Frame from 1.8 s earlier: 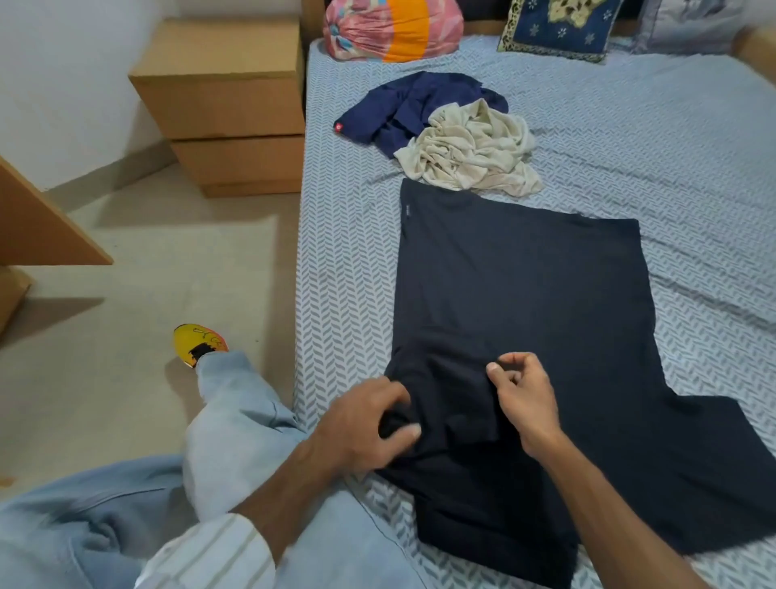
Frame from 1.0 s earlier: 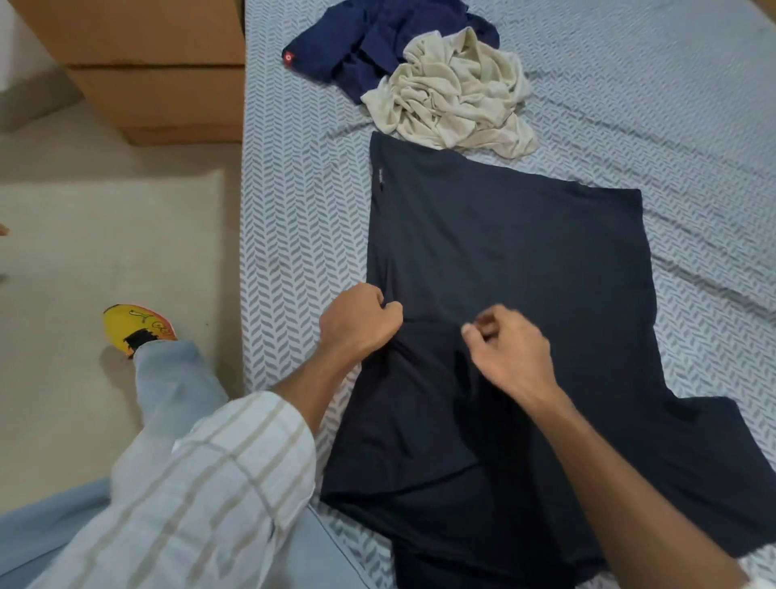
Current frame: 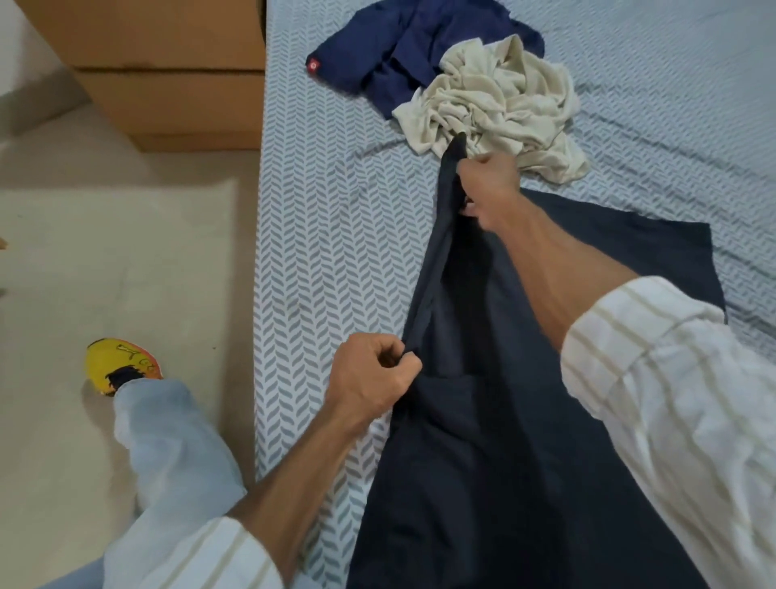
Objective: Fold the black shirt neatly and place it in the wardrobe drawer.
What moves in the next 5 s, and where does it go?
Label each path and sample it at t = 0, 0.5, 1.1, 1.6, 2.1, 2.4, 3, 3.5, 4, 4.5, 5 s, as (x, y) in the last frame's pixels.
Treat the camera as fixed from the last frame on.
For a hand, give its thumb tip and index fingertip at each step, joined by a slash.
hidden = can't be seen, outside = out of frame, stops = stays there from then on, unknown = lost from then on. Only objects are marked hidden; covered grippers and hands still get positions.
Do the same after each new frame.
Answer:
black polo shirt: (546, 413) (586, 421) (598, 433) (641, 457) (636, 467) (629, 474) (626, 494) (651, 520) (642, 519) (639, 507) (651, 514)
left hand: (412, 357)/(391, 379) (540, 393)/(518, 405) (508, 375)/(514, 401) (475, 386)/(505, 369) (509, 417)/(506, 373) (493, 441)/(506, 371) (468, 465)/(455, 401) outside outside outside outside
right hand: (463, 172)/(464, 174) (560, 223)/(553, 227) (551, 232)/(580, 231) (522, 444)/(539, 466) (547, 511)/(546, 503) (588, 539)/(584, 529) outside/(607, 582) (445, 423)/(477, 443) (442, 398)/(449, 407) (593, 582)/(599, 547) (629, 537)/(641, 530)

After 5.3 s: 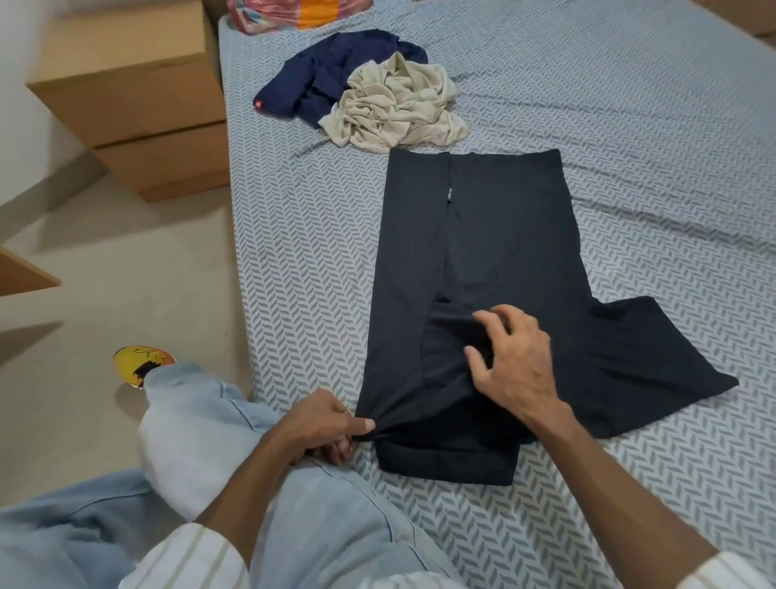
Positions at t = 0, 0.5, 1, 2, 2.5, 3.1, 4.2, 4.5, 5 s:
black polo shirt: (487, 304) (498, 309) (479, 311) (475, 294) (485, 308) (456, 298) (454, 287) (454, 287) (457, 302)
left hand: (372, 426)/(353, 446) (370, 372)/(355, 384) (429, 312)/(431, 312) (443, 306)/(433, 310) (446, 298)/(451, 292) (456, 266)/(453, 281) (432, 279)/(428, 268) (437, 275)/(436, 275) (440, 278)/(443, 285)
right hand: (465, 353)/(479, 317) (437, 335)/(435, 332) (430, 246)/(440, 241) (457, 156)/(467, 154) (576, 290)/(586, 299) (472, 282)/(472, 245) (447, 150)/(446, 156) (439, 191)/(442, 177) (506, 290)/(510, 269)

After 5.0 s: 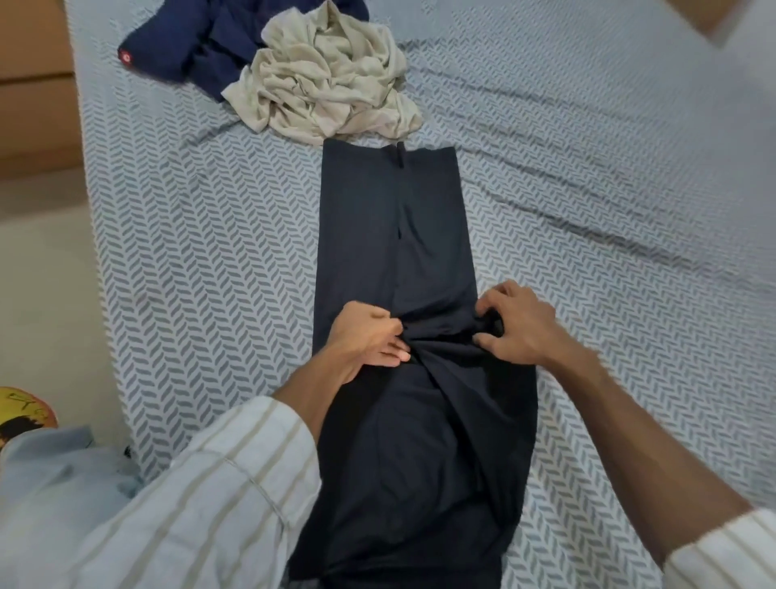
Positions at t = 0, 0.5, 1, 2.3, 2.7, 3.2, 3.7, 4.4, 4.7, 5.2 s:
black polo shirt: (418, 358) (414, 378) (399, 394) (406, 381) (407, 376) (410, 356) (413, 339) (407, 336) (406, 329) (397, 333)
left hand: (397, 334)/(401, 340) (379, 323)/(393, 351) (347, 451)/(348, 417) (387, 370)/(383, 354) (396, 354)/(394, 345) (426, 333)/(401, 347) (410, 345)/(394, 348) (410, 345)/(392, 343) (415, 344)/(394, 344) (340, 186)/(333, 191)
right hand: (474, 339)/(478, 311) (442, 352)/(465, 351) (438, 529)/(427, 428) (400, 350)/(412, 344) (425, 326)/(408, 328) (386, 189)/(403, 199) (395, 149)/(396, 164) (374, 182)/(386, 156) (420, 157)/(431, 143) (441, 172)/(456, 178)

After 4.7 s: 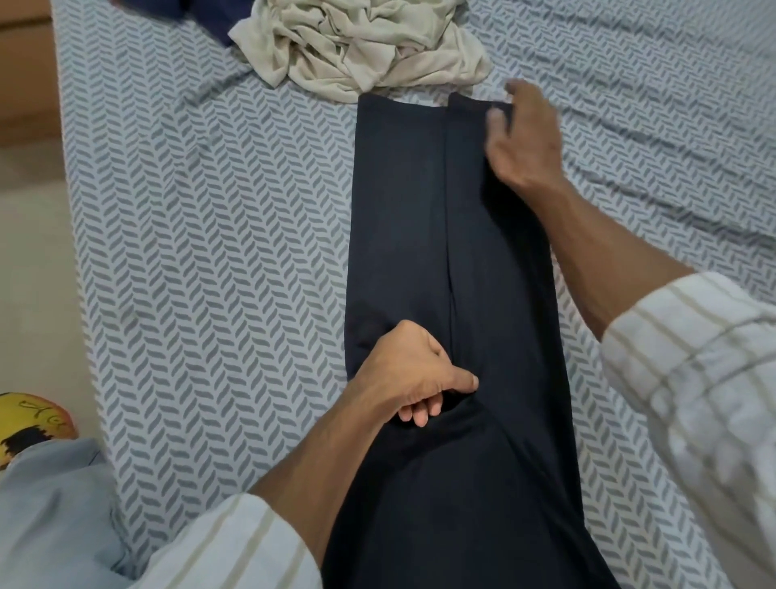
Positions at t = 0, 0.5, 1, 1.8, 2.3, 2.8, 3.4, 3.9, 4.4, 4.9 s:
black polo shirt: (461, 358) (446, 352) (451, 340) (459, 421) (451, 401) (453, 425) (475, 544) outside outside (457, 585)
left hand: (475, 385)/(447, 387) (380, 159)/(369, 166) (371, 102)/(371, 93) (331, 313)/(340, 282) (371, 223)/(355, 224) (374, 231)/(362, 217) (359, 304)/(348, 283) outside outside/(362, 559) (393, 533)/(377, 452)
right hand: (491, 115)/(507, 94) (517, 136)/(538, 145) (520, 128)/(540, 123) (567, 305)/(576, 298) (539, 235)/(546, 239) (528, 248)/(540, 232) (617, 275)/(642, 244) outside outside/(578, 578) (491, 537)/(508, 450)

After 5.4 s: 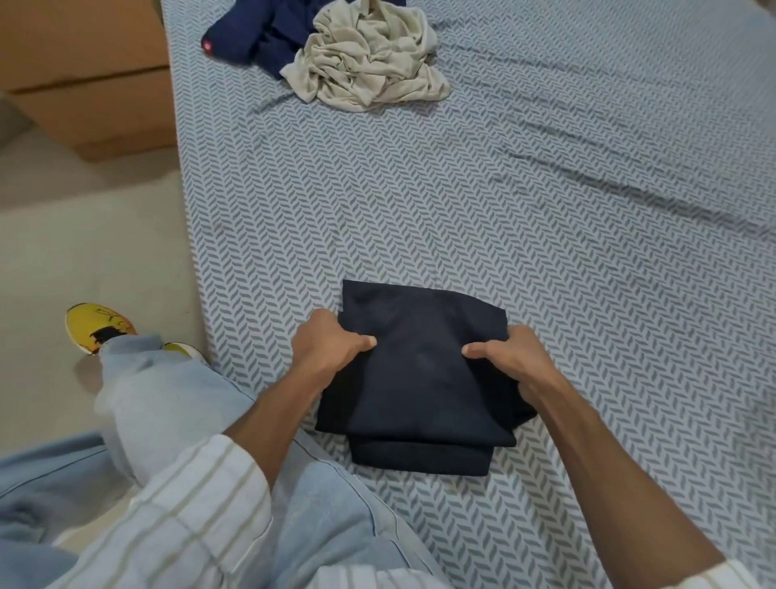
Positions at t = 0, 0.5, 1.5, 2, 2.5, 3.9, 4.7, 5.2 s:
black polo shirt: (420, 374) (421, 373) (333, 213) (350, 320) stops
left hand: (377, 338)/(347, 338) (369, 344)/(353, 332) (263, 260)/(255, 244) (260, 399)/(290, 375) (299, 299)/(322, 276) (403, 377)/(425, 378) (265, 313)/(238, 311) (294, 315)/(278, 317)
right hand: (462, 352)/(471, 342) (466, 350)/(471, 334) (415, 250)/(412, 225) (426, 389)/(409, 344) (367, 296)/(351, 282) (424, 251)/(424, 261) (409, 291)/(438, 299) (396, 298)/(406, 298)

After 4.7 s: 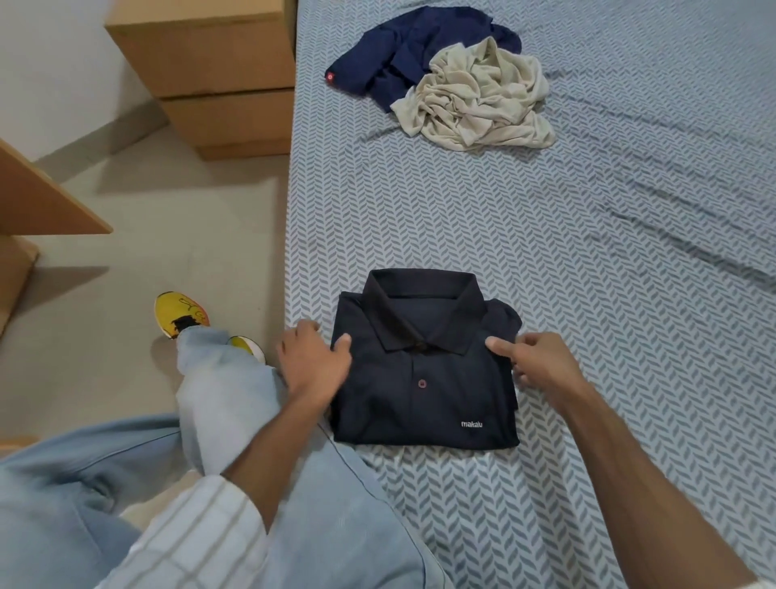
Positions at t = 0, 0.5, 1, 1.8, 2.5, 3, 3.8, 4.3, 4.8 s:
black polo shirt: (424, 364) (425, 364) (424, 365) (225, 364) outside outside hidden outside outside
left hand: (343, 335)/(318, 327) (370, 342)/(354, 340) (362, 380)/(367, 343) (106, 387)/(96, 320) outside unknown
right hand: (487, 340)/(517, 355) (474, 345)/(482, 347) (468, 355)/(462, 336) (287, 329)/(270, 310) (20, 221)/(14, 221) outside unknown

